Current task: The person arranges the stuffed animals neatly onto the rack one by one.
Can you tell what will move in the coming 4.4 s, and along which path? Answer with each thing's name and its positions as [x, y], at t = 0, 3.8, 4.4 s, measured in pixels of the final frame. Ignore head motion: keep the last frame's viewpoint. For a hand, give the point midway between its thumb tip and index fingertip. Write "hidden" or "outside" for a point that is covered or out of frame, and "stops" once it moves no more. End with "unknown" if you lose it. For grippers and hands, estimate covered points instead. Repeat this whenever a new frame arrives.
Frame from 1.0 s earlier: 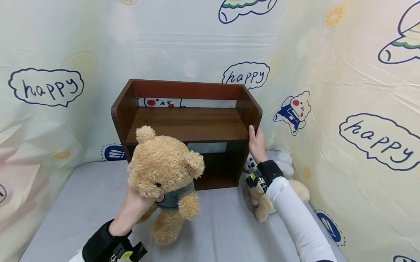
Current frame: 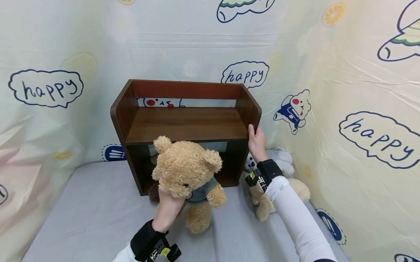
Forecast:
tan teddy bear in blue shirt: [190, 183] [211, 158] [213, 156]
left hand: [178, 178] [197, 148] [196, 148]

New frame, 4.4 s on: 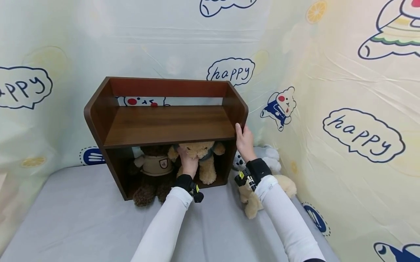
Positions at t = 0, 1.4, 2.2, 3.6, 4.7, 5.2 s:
left hand: [182, 148] [183, 141] [180, 147] [183, 169] [173, 193] [165, 198]

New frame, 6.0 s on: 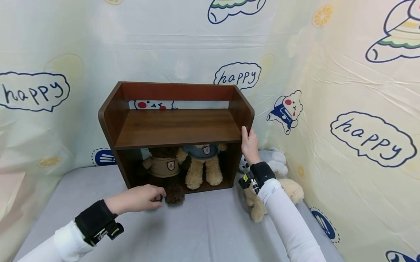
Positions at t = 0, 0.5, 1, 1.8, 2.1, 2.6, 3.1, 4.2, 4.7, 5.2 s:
left hand: [158, 204] [148, 193] [140, 185] [118, 164] [107, 154] [93, 143] [89, 141] [100, 136] [103, 133] unknown

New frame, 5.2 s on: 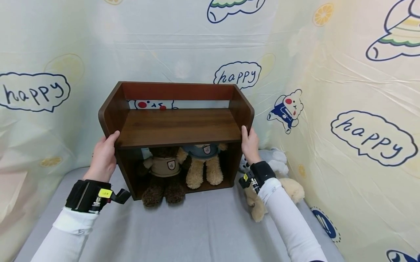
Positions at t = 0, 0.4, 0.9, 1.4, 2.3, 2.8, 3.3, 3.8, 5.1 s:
right hand: [236, 128] [237, 129] [237, 129] [237, 129] [241, 141] [243, 154] [248, 161] [252, 166] [266, 180]

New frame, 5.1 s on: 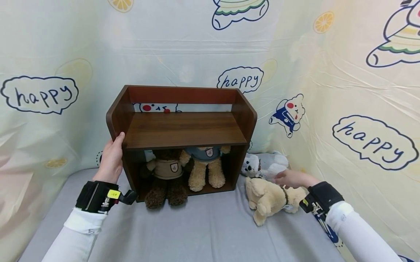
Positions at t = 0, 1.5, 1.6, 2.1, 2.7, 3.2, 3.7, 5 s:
right hand: [268, 183] [290, 186] [292, 186] [294, 191] [288, 200] [285, 202] [280, 200] [274, 194]

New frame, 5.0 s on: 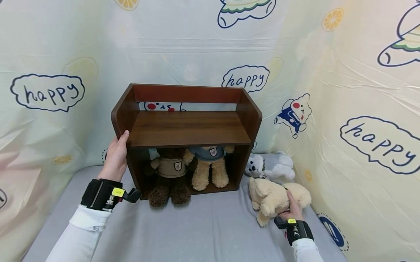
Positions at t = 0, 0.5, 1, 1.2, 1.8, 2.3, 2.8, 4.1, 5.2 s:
cream plush puppy: [278, 198] [280, 195] [283, 191] [284, 190] [286, 184] [284, 182] [281, 180] [271, 177] [274, 175]

